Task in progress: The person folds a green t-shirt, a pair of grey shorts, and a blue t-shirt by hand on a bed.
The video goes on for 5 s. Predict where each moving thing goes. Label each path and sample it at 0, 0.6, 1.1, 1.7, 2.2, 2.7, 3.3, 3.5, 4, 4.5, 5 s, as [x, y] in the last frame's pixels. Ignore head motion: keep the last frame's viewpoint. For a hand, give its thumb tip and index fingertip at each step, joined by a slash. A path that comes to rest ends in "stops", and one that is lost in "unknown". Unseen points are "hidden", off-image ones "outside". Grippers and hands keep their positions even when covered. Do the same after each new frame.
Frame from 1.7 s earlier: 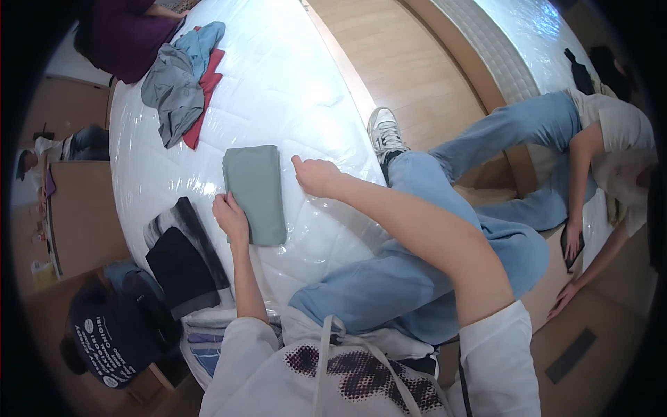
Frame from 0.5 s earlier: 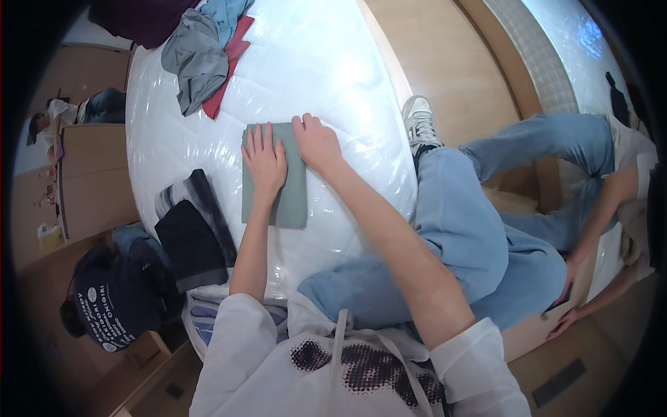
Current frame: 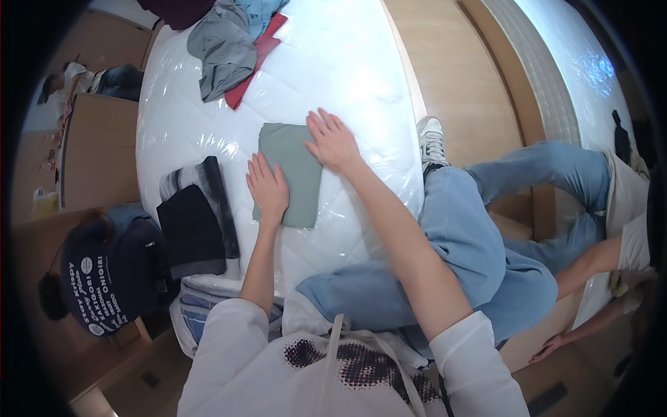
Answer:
green t-shirt: [289, 175] [287, 178] [287, 175] [288, 177] [291, 177] [289, 179] [279, 222] [280, 217] [180, 244] [183, 231] [183, 231]
grey shorts: [223, 52] [223, 52] [223, 52] [223, 52] [223, 52] [223, 52] [223, 52] [223, 52] [223, 52] [223, 52] [218, 28]
left hand: [277, 169]/[260, 155] [272, 212]/[249, 202] [274, 205]/[252, 194] [271, 212]/[250, 200] [275, 203]/[253, 191] [269, 190]/[266, 191] [255, 240]/[266, 238] [260, 233]/[267, 229] [168, 270]/[165, 261] [213, 105]/[208, 95] [200, 33]/[207, 40]
right hand: [307, 144]/[310, 119] [279, 205]/[265, 191] [284, 146]/[277, 129] [261, 201]/[251, 183] [268, 133]/[268, 113] [334, 99]/[334, 89] [346, 118]/[341, 114] [348, 117]/[342, 115] [342, 121]/[334, 120] [346, 118]/[341, 115] [344, 111]/[344, 110]

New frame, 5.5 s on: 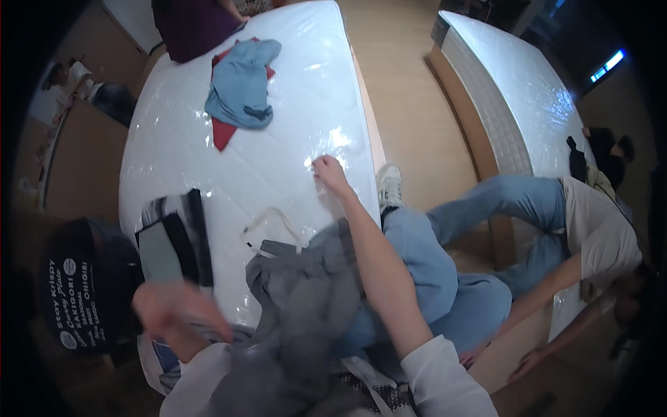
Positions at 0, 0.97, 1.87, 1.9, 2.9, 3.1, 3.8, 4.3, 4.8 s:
grey shorts: [300, 308] [201, 100] [410, 177] [413, 178] [412, 132] [444, 148] [511, 55] [499, 89] [481, 161]
left hand: [199, 256]/[227, 252] [85, 158]/[89, 136] [370, 236]/[348, 174] [407, 219]/[377, 152] outside unknown
right hand: [312, 164]/[309, 167] [273, 121]/[254, 89] [462, 118]/[444, 72] [463, 117]/[448, 69] [627, 197]/[612, 177] [635, 236]/[636, 229] unknown

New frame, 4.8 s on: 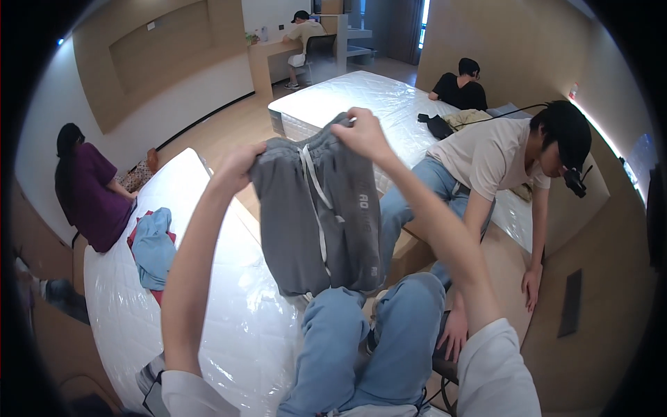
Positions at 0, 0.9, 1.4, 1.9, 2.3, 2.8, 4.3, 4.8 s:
grey shorts: [318, 214] [297, 228] [266, 251] [165, 149] [65, 190] [175, 290] [235, 349] [243, 336]
left hand: [264, 140]/[268, 146] [285, 197]/[285, 173] [240, 235]/[244, 214] [110, 117]/[107, 93] unknown
right hand: [335, 126]/[344, 122] [330, 219]/[326, 192] [277, 241]/[275, 229] [150, 102]/[151, 83] unknown

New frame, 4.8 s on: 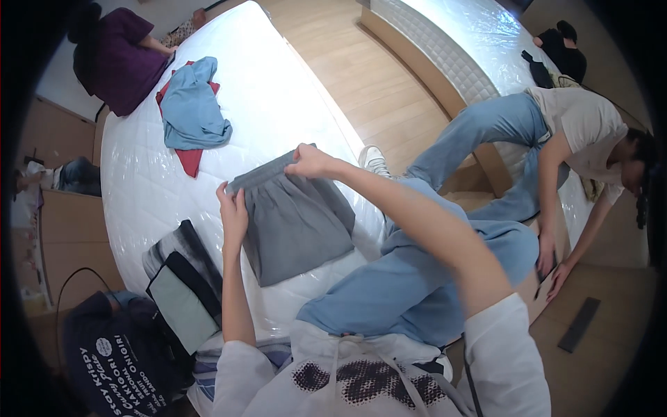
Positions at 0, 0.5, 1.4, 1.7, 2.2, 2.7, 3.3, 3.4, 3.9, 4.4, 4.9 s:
grey shorts: [294, 221] [342, 199] [381, 192] [269, 216] [269, 219] [271, 202] [375, 195] [387, 192] [306, 229] [290, 241] [264, 283]
left hand: [243, 193]/[229, 185] [256, 179]/[239, 165] [265, 182]/[257, 158] [254, 247]/[251, 229] [272, 254]/[258, 225] [257, 242]/[263, 225] [303, 205]/[289, 188] [306, 201]/[292, 184] [276, 260]/[262, 269] [293, 248]/[293, 244] [253, 280]/[255, 274]
right hand: [287, 174]/[299, 163] [304, 171]/[315, 143] [309, 169]/[305, 159] [298, 221]/[292, 220] [282, 218]/[273, 213] [288, 217]/[285, 215] [349, 219]/[345, 210] [356, 218]/[352, 209] [334, 215]/[337, 203] [344, 221]/[347, 213] [349, 209]/[354, 200]

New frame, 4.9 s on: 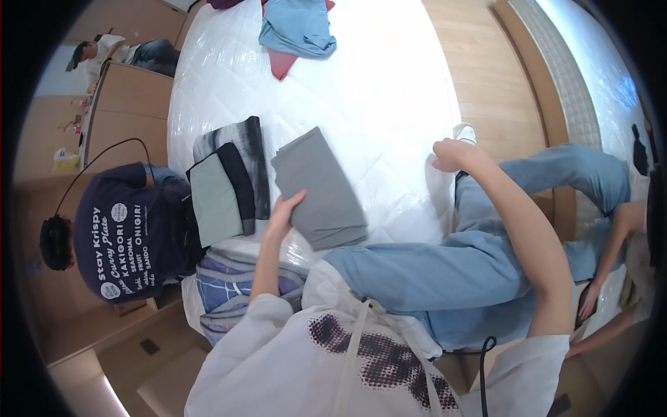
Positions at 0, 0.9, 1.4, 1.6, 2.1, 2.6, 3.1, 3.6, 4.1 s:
grey shorts: [319, 192] [177, 207] [232, 172] stops
blue t-shirt: [297, 27] [297, 27] [297, 27] [297, 27] [285, 11] [435, 135] [415, 160] [424, 151] [379, 65]
left hand: [305, 190]/[308, 186] [196, 199]/[192, 199] [189, 207]/[178, 206] [256, 117]/[248, 107] [310, 30]/[302, 34] [335, 217]/[343, 210] [403, 96]/[373, 74] [411, 90]/[396, 86] outside
right hand: [434, 163]/[442, 158] [433, 164]/[437, 163] [438, 154]/[439, 155] [438, 151]/[437, 150] [433, 151]/[428, 149] [437, 152]/[433, 147] [446, 143]/[444, 140] [452, 134]/[451, 131] [439, 104]/[435, 93]

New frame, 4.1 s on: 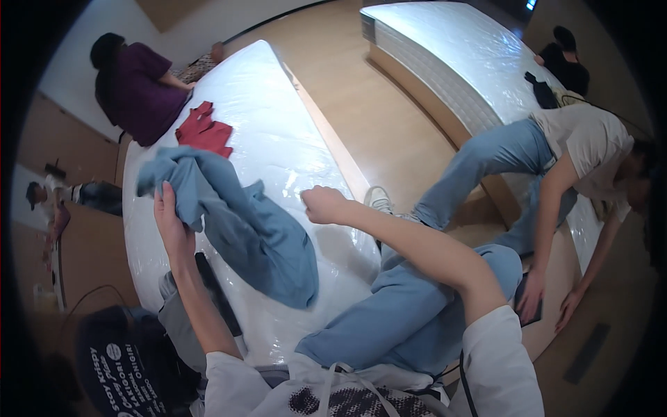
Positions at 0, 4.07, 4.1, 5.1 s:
blue t-shirt: [240, 224] [244, 215] [242, 218] [275, 215]
left hand: [165, 186]/[175, 174] [235, 243]/[219, 226] [243, 256]/[227, 239] [243, 324]/[243, 307]
right hand: [307, 213]/[303, 203] [286, 199]/[277, 187] [289, 214]/[279, 203] [344, 221]/[347, 226]

